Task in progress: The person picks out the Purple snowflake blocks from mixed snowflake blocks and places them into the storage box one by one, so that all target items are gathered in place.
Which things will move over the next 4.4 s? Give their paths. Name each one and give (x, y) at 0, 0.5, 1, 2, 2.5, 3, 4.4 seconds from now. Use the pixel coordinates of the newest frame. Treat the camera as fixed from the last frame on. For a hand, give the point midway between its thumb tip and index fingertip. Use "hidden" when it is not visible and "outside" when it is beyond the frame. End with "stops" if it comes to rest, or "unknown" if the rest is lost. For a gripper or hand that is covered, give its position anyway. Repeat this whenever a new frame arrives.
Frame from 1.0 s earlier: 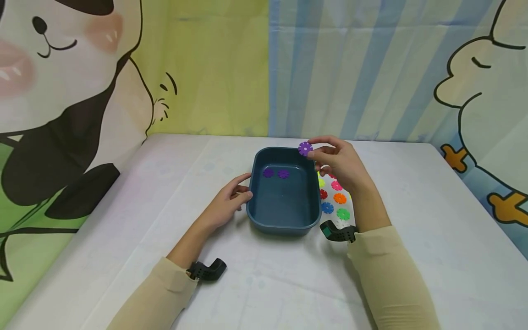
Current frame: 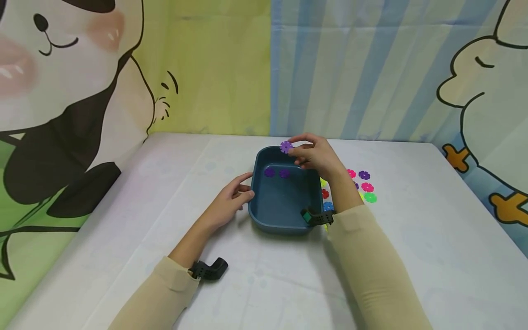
purple snowflake block: (286, 147) (273, 155) (271, 161) (271, 182) stops
right hand: (287, 145) (274, 154) (271, 159) (270, 181) (270, 182) (271, 162) (283, 161)

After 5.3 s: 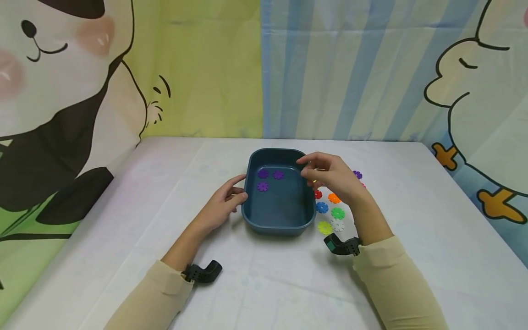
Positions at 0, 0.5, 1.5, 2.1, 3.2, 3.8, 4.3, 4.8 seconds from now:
purple snowflake block: (361, 224) (361, 224) (361, 224) (361, 224) (357, 221) (357, 212) stops
right hand: (299, 169) (308, 173) (332, 189) (351, 211) (355, 224) (357, 212) (355, 219) (353, 212)

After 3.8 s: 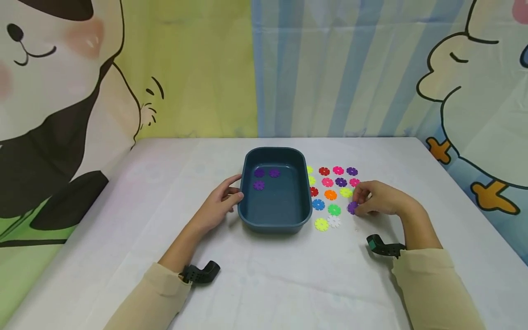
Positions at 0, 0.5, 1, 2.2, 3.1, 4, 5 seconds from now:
purple snowflake block: (353, 208) (353, 211) (352, 208) (347, 194) (341, 181) (332, 175) (304, 163)
right hand: (353, 208) (351, 215) (349, 208) (343, 191) (340, 177) (329, 170) (303, 159)

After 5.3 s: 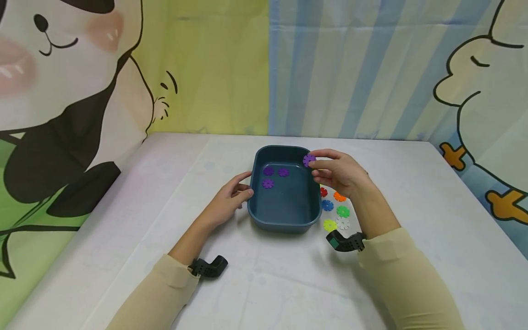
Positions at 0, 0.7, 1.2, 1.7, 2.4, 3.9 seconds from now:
purple snowflake block: (309, 160) (292, 161) (284, 164) (278, 173) (281, 182) (284, 183)
right hand: (308, 159) (292, 157) (284, 161) (277, 172) (276, 179) (296, 156)

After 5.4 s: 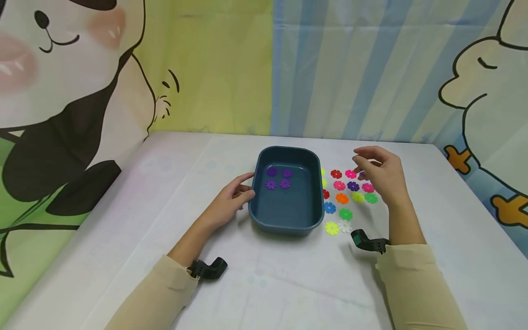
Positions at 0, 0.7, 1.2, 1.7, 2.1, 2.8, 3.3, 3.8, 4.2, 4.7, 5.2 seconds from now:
purple snowflake block: (353, 186) (353, 186) (353, 186) (352, 185) (352, 184) (353, 183) (353, 180) (355, 170) (354, 164) (349, 160) (341, 159)
right hand: (354, 152) (359, 166) (354, 180) (351, 185) (351, 185) (350, 185) (349, 181) (352, 169) (354, 162) (350, 158) (341, 158)

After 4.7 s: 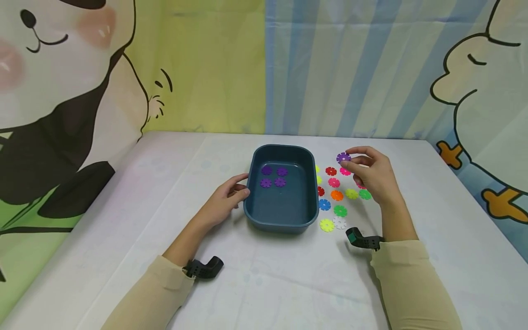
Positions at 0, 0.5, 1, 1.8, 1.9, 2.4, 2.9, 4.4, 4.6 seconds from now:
purple snowflake block: (343, 158) (335, 156) (318, 161) (303, 162) (299, 164) (282, 168) (269, 175) (262, 199) (262, 199)
right hand: (344, 156) (335, 156) (317, 160) (302, 161) (298, 162) (279, 166) (266, 177) (263, 189) (263, 185)

